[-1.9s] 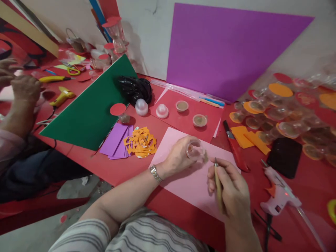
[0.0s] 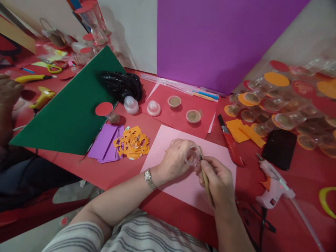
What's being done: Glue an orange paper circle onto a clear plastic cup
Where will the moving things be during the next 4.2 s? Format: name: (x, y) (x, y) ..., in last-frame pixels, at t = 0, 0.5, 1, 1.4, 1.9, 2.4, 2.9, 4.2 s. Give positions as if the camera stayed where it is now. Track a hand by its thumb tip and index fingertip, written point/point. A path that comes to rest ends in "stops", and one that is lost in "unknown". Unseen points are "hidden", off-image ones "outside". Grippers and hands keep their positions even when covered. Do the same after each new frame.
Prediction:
clear plastic cup with orange base: (192, 156) (192, 156) (193, 157) (193, 157) (191, 155) (193, 158) (193, 157) (196, 163)
left hand: (193, 157)/(196, 155) (195, 157)/(195, 157) (195, 158)/(197, 156) (195, 159)/(197, 157) (193, 157)/(195, 154) (196, 160)/(197, 155) (196, 162)/(196, 155) (199, 171)/(198, 155)
right hand: (200, 159)/(198, 162) (200, 160)/(197, 161) (200, 160)/(197, 163) (201, 160)/(199, 163) (202, 162)/(198, 161) (201, 162)/(199, 161) (201, 160)/(203, 157) (207, 160)/(207, 168)

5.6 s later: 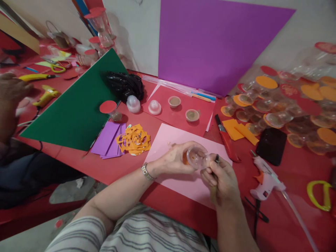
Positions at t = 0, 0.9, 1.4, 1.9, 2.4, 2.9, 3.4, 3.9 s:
clear plastic cup with orange base: (195, 157) (148, 150) (150, 162) (163, 186) (178, 214) (184, 199) (180, 177) (186, 144)
wooden-handled craft knife: (216, 173) (211, 178) (196, 165) (184, 156) (199, 148) (153, 137) (212, 152) (210, 178)
left hand: (199, 172)/(206, 156) (137, 146)/(163, 148) (126, 172)/(156, 158) unknown
right hand: (208, 160)/(209, 165) (202, 155)/(205, 159) (170, 147)/(167, 148) (180, 155)/(179, 160) (190, 148)/(191, 153) (148, 139)/(145, 136) (206, 138)/(199, 132) (201, 156)/(202, 154)

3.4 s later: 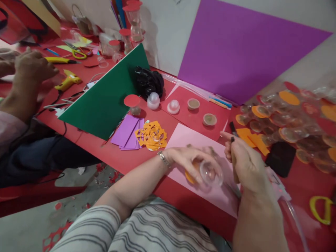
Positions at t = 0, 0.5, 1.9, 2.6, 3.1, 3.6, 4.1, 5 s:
clear plastic cup with orange base: (206, 174) (208, 145) (209, 154) (208, 154) (207, 151) (207, 152) (207, 154) (211, 158)
wooden-handled craft knife: (234, 155) (231, 179) (229, 178) (227, 178) (225, 178) (224, 176) (225, 177) (230, 179)
left hand: (201, 196)/(217, 180) (220, 155)/(215, 141) (216, 162)/(215, 152) (215, 162)/(214, 152) (215, 156)/(212, 151) (213, 156)/(212, 152) (212, 158)/(212, 154) (212, 166)/(216, 155)
right hand: (230, 142)/(220, 135) (224, 158)/(222, 156) (223, 157)/(219, 159) (221, 158)/(218, 160) (219, 157)/(216, 160) (220, 156)/(217, 160) (221, 156)/(218, 159) (223, 156)/(222, 162)

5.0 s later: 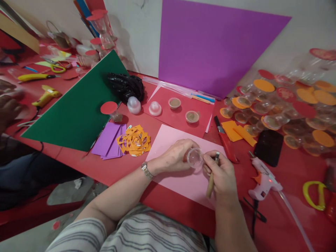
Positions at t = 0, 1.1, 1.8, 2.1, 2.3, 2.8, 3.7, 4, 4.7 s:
clear plastic cup with orange base: (194, 157) (195, 154) (192, 151) (192, 152) (191, 151) (191, 152) (189, 150) (191, 153) (191, 154)
wooden-handled craft knife: (212, 178) (212, 177) (219, 177) (222, 176) (223, 175) (219, 176) (211, 179) stops
left hand: (195, 166)/(198, 154) (196, 159)/(198, 149) (196, 164)/(199, 146) (195, 166)/(198, 149) (199, 167)/(195, 148) (197, 164)/(199, 150) (198, 160)/(195, 151) (199, 164)/(196, 153) (197, 163)/(197, 153)
right hand: (203, 155)/(206, 161) (205, 153)/(206, 158) (219, 150)/(222, 163) (224, 148)/(225, 160) (227, 148)/(226, 154) (214, 153)/(211, 147) (205, 156)/(201, 157) (204, 155)/(201, 158) (204, 157)/(203, 160)

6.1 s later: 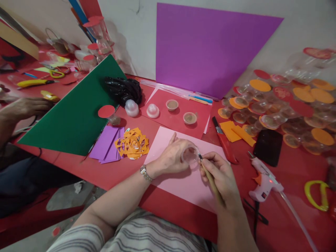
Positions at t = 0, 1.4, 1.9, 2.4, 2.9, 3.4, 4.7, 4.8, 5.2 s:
clear plastic cup with orange base: (190, 156) (190, 158) (191, 160) (191, 160) (192, 161) (193, 164) (186, 147) stops
wooden-handled craft knife: (212, 182) (212, 183) (212, 183) (213, 183) (213, 181) (206, 179) (124, 210) (164, 193) (222, 154)
left hand: (185, 162)/(194, 153) (193, 165)/(195, 156) (192, 166)/(196, 157) (191, 165)/(195, 156) (193, 168)/(196, 157) (196, 172)/(197, 158) unknown
right hand: (201, 159)/(203, 162) (200, 159)/(204, 165) (200, 158)/(204, 164) (201, 159)/(205, 165) (206, 157)/(204, 157) (197, 156)/(202, 163) (150, 157)/(144, 163) (175, 167)/(167, 162) (218, 151)/(216, 141)

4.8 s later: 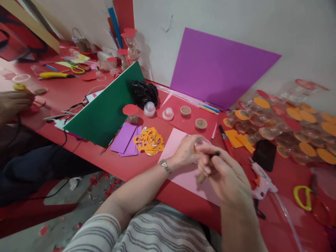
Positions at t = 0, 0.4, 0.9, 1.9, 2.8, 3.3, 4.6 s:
clear plastic cup with orange base: (198, 146) (200, 147) (202, 145) (204, 147) (200, 145) (195, 138) (179, 160)
wooden-handled craft knife: (206, 170) (230, 155) (225, 153) (234, 159) (234, 159) (234, 159) hidden
left hand: (206, 154)/(205, 142) (206, 152)/(202, 139) (210, 147)/(202, 137) (215, 157)/(205, 140) (200, 147)/(202, 138) (199, 142)/(197, 132) (185, 167)/(181, 153)
right hand: (207, 156)/(198, 152) (226, 153)/(223, 145) (223, 153)/(221, 148) (205, 160)/(208, 145) (240, 151)/(240, 146) (229, 165)/(228, 164) (228, 153)/(227, 149)

